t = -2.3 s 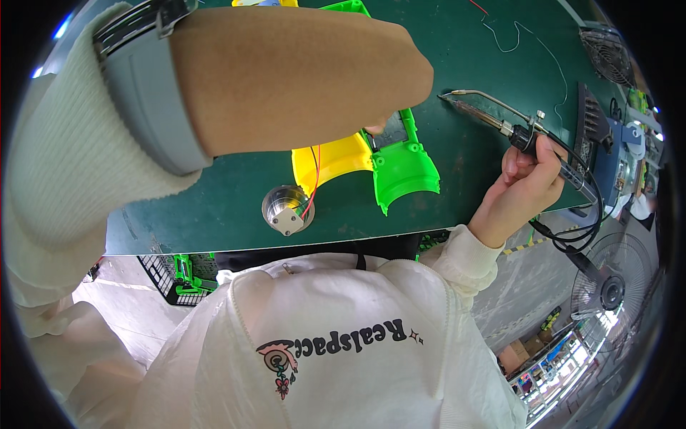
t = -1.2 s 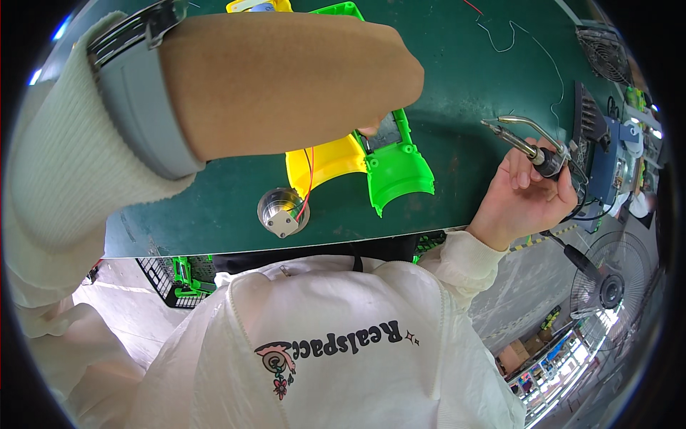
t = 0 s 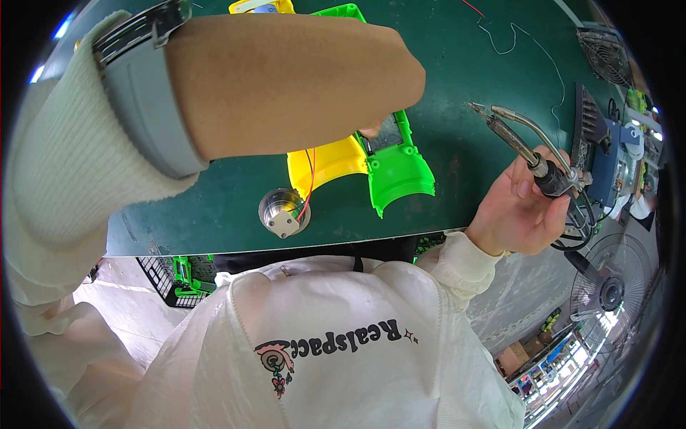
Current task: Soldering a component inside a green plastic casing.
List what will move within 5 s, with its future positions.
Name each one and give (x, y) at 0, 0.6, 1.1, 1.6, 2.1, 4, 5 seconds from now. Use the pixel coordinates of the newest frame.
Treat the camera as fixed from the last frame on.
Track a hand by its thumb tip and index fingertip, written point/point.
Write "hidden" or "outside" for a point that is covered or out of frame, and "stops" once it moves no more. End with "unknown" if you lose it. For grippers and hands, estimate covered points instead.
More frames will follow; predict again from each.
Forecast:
soldering iron with solder feed tube: (548, 176) (548, 176) (549, 177) (549, 176) (549, 177) (481, 186) (479, 187)
left hand: (352, 114)/(345, 110) (351, 108)/(348, 105) (355, 114)/(347, 110) (362, 116)/(346, 111) (364, 115)/(346, 111) (378, 114)/(350, 109) (377, 117)/(352, 110)
right hand: (569, 203)/(558, 176) (576, 205)/(554, 162) (578, 201)/(554, 170) (578, 201)/(554, 163) (575, 202)/(553, 168) (488, 196)/(507, 174) (485, 198)/(509, 177)

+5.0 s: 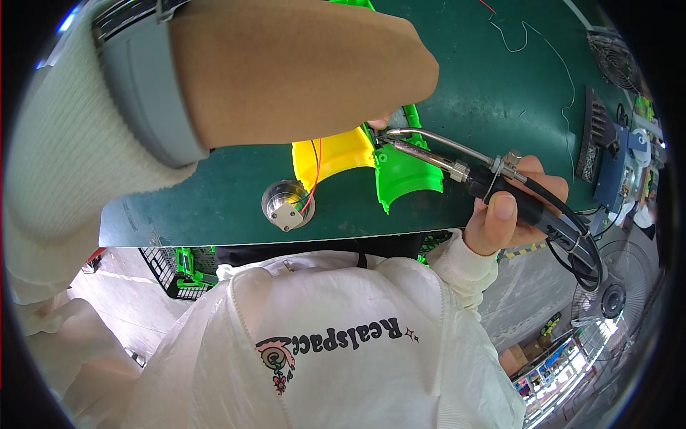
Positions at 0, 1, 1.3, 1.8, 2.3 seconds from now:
left hand: (385, 110)/(359, 102) (382, 113)/(358, 107) (384, 112)/(360, 107) (357, 117)/(357, 103) (297, 9)/(331, 28)
right hand: (494, 197)/(518, 177) (495, 213)/(521, 181) (496, 214)/(521, 182) (499, 215)/(525, 183) (503, 216)/(526, 183)

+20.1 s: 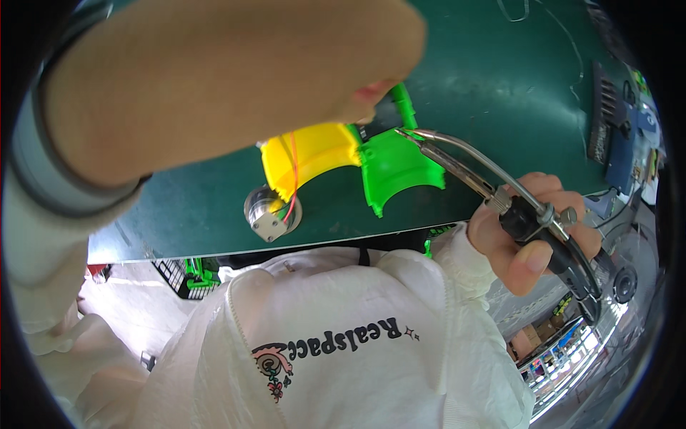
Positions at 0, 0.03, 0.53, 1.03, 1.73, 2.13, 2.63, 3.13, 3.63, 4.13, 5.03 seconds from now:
soldering iron with solder feed tube: (521, 219) (529, 221) (574, 130) stops
green plastic casing half: (387, 123) (387, 120) (383, 108) (379, 115) (370, 93) (368, 95) (367, 96) (367, 67) outside outside outside
yellow casing half with battery: (305, 143) (305, 143) (305, 143) (305, 143) (305, 143) (305, 143) (237, 41) (232, 24) (243, 8) outside outside
round silver LED reflector: (272, 212) (272, 212) (272, 212) (272, 212) (272, 212) (272, 212) (272, 212) (271, 206) (285, 112) (291, 115) (445, 5)
left hand: (364, 49)/(364, 51) (356, 73)/(349, 67) (366, 108)/(345, 102) (322, 105)/(356, 93) (335, 124)/(390, 102) (332, 117)/(390, 101) (330, 118)/(381, 104) (324, 87)/(370, 70) outside outside outside
right hand: (540, 257)/(554, 222) (549, 255)/(560, 221) (583, 152)/(587, 143) (574, 143)/(588, 148) (574, 141)/(588, 146) (572, 140)/(585, 143) stops

